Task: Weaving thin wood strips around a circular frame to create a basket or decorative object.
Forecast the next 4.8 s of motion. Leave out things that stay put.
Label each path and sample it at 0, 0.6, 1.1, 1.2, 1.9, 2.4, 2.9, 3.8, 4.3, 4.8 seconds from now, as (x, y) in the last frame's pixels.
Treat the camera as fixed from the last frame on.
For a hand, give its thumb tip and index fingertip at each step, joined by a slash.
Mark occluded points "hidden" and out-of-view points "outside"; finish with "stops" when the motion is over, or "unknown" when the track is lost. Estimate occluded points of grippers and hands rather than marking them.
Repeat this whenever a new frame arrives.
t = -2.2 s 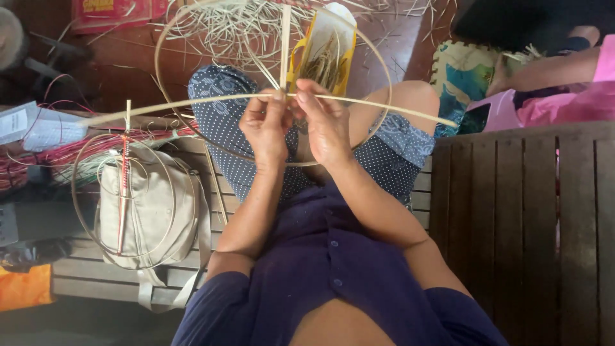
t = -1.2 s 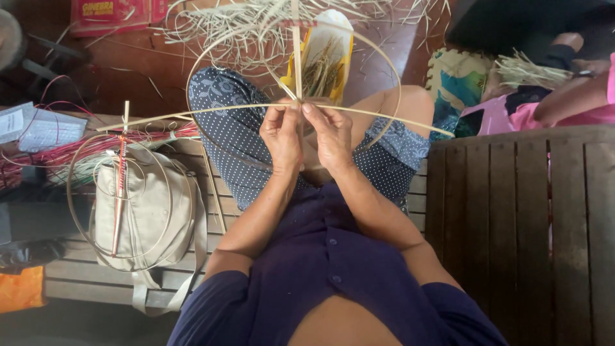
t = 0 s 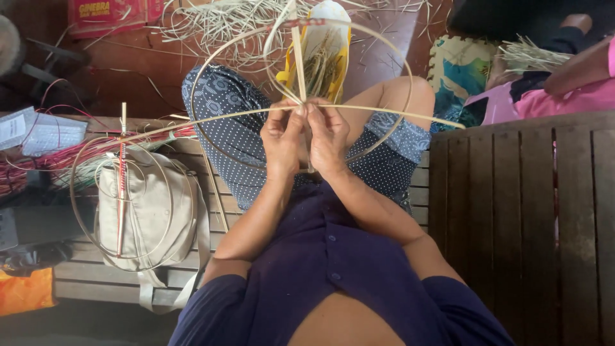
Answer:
round bamboo hoop frame with crossed sticks: (303, 104) (262, 85) (245, 74) (263, 78) (279, 88) (278, 94) (229, 85) (302, 117) stops
thin pale binding strip: (269, 53) (235, 64) (226, 35) (247, 24) (258, 17) (277, 24) (289, 73) (287, 75) (301, 117) (305, 120)
left hand: (296, 104)/(295, 93) (253, 80)/(265, 93) (239, 63)/(241, 69) (257, 67)/(254, 61) (274, 84)/(270, 58) (271, 90)/(269, 63) (219, 73)/(214, 51) (300, 114)/(289, 84) (298, 113)/(302, 107) (298, 111)/(302, 106)
right hand: (309, 105)/(307, 102) (289, 124)/(284, 106) (431, 98)/(421, 92) (353, 76)/(345, 61) (292, 73)/(276, 65) (299, 85)/(287, 76) (330, 71)/(318, 65) (310, 119)/(299, 105) (307, 119)/(301, 119) (306, 122)/(304, 111)

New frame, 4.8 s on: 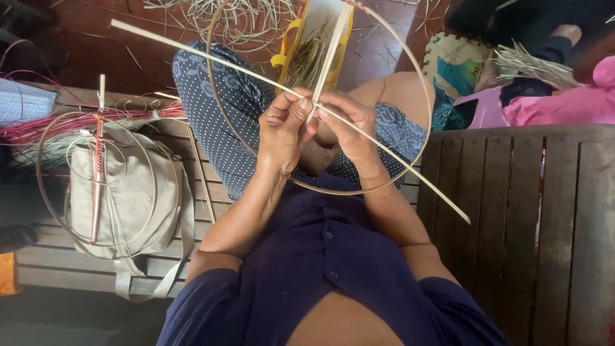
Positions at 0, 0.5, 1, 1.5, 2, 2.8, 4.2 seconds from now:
round bamboo hoop frame with crossed sticks: (315, 102) (314, 104) (309, 99) (285, 88) (303, 87) (302, 89) (315, 105)
thin pale binding strip: (313, 108) (312, 109) (311, 105) (309, 106) (317, 103) (307, 98) (307, 93)
left hand: (307, 98)/(311, 93) (307, 99)/(312, 98) (304, 95)/(309, 106) (278, 83)/(286, 93) (296, 87)/(301, 92) (299, 83)/(302, 95) (314, 108)/(312, 107)
right hand: (314, 110)/(313, 98) (313, 112)/(314, 104) (312, 106)/(312, 104) (364, 132)/(360, 131) (323, 97)/(311, 95) (314, 89)/(305, 84) (306, 88)/(301, 88)

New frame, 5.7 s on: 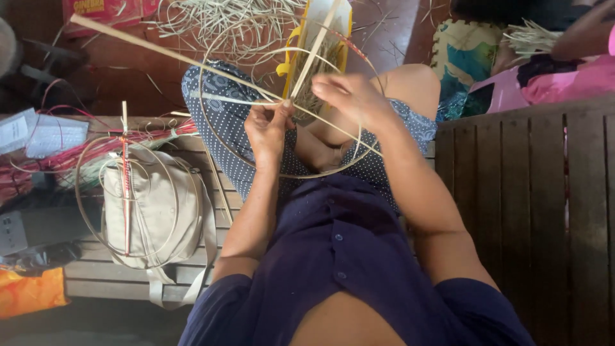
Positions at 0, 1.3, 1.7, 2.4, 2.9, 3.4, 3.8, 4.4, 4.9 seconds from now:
round bamboo hoop frame with crossed sticks: (290, 102) (294, 104) (294, 98) (283, 87) (290, 103) (304, 109) (308, 113) stops
thin pale binding strip: (288, 51) (262, 94) (313, 108) (341, 89) (360, 76) (366, 96) (375, 99) (379, 103) (379, 82)
left hand: (288, 102)/(283, 108) (293, 108)/(288, 108) (291, 101)/(294, 110) (277, 90)/(279, 95) (288, 104)/(289, 103) (303, 116)/(302, 111) (303, 119)/(304, 107) (300, 115)/(306, 116) (307, 122)/(307, 116)
right hand: (317, 86)/(314, 83) (301, 112)/(295, 110) (318, 104)/(315, 107) (495, 116)/(495, 114) (365, 151)/(364, 132) (315, 112)/(316, 104) (322, 109)/(320, 105) (321, 110)/(318, 106) (326, 98)/(327, 99)

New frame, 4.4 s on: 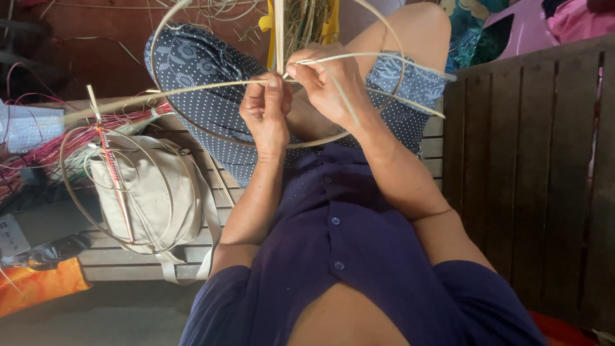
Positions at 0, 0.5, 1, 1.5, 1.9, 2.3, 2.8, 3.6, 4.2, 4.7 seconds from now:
round bamboo hoop frame with crossed sticks: (281, 78) (286, 80) (302, 91) (289, 80) (285, 71) (280, 68) (276, 70) (279, 73) (293, 81) (290, 79)
thin pale binding strip: (360, 55) (362, 28) (292, 16) (276, 49) (265, 31) (258, 37) (249, 78) (381, 67) (347, 133) (340, 77)
left hand: (274, 80)/(280, 80) (283, 87)/(282, 80) (299, 95)/(296, 85) (284, 85)/(284, 86) (279, 82)/(278, 80) (271, 85)/(278, 78) (269, 82)/(273, 74) (270, 72)/(276, 72) (282, 79)/(291, 85) (282, 79)/(289, 90)
right hand: (295, 71)/(290, 67) (303, 55)/(304, 56) (278, 80)/(275, 77) (283, 59)/(289, 67) (289, 84)/(267, 74) (288, 87)/(261, 66) (279, 85)/(283, 87) (541, 30)/outside (290, 88)/(292, 84) (289, 83)/(288, 80)

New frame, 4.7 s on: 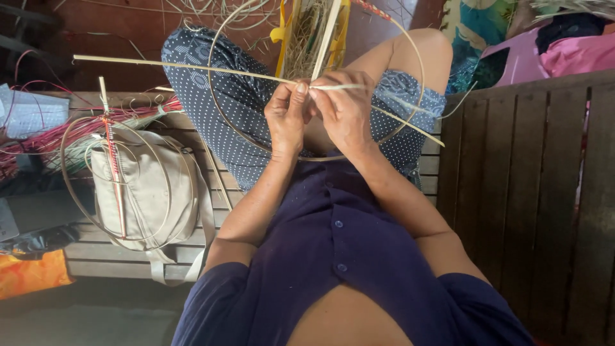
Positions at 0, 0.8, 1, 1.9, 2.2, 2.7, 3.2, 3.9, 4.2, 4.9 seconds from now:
round bamboo hoop frame with crossed sticks: (311, 86) (322, 85) (323, 89) (307, 68) (310, 88) (296, 64) (294, 61) (299, 49) (300, 49) (302, 62)
thin pale binding strip: (360, 87) (382, 82) (367, 74) (370, 30) (363, 129) (375, 42) (361, 17) (311, 66) (309, 45) (314, 44)
left hand: (302, 85)/(307, 96) (315, 88)/(318, 99) (319, 91)/(318, 95) (308, 60)/(310, 36) (315, 79)/(320, 55) (292, 56)/(289, 36) (296, 48)/(291, 21) (297, 58)/(296, 51) (297, 54)/(297, 50) (301, 69)/(298, 59)
right hand: (311, 89)/(311, 86) (322, 83)/(320, 89) (330, 81)/(331, 85) (339, 91)/(344, 24) (337, 95)/(327, 75) (440, 23)/(433, 16) (387, 64)/(395, 42) (318, 84)/(311, 76) (309, 52)/(312, 53) (320, 31)/(326, 32)

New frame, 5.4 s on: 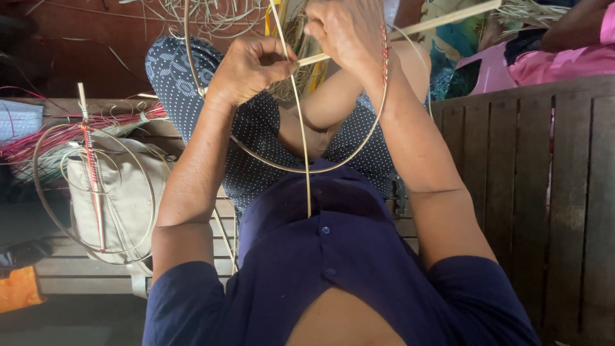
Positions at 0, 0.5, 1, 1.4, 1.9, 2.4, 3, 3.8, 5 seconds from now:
round bamboo hoop frame with crossed sticks: (292, 64) (287, 53) (283, 58) (282, 64) (283, 66) (285, 64) (293, 75) (281, 59) (272, 54)
thin pale binding strip: (408, 40) (431, 74) (421, 104) (342, 25) (291, 70) (292, 66) (296, 62) (295, 69) (264, 72)
left hand: (294, 70)/(294, 61) (285, 55)/(285, 51) (283, 61)/(283, 60) (282, 64)/(279, 63) (282, 73)/(283, 65) (282, 78)/(289, 61) (289, 83)/(289, 81) (283, 69)/(283, 56) (276, 49)/(274, 45)
right hand: (309, 25)/(311, 21) (294, 61)/(295, 60) (290, 70)/(288, 59) (292, 68)/(288, 61) (295, 67)/(290, 60) (298, 67)/(294, 70) (298, 54)/(294, 48) (303, 82)/(295, 77) (291, 58)/(288, 45)

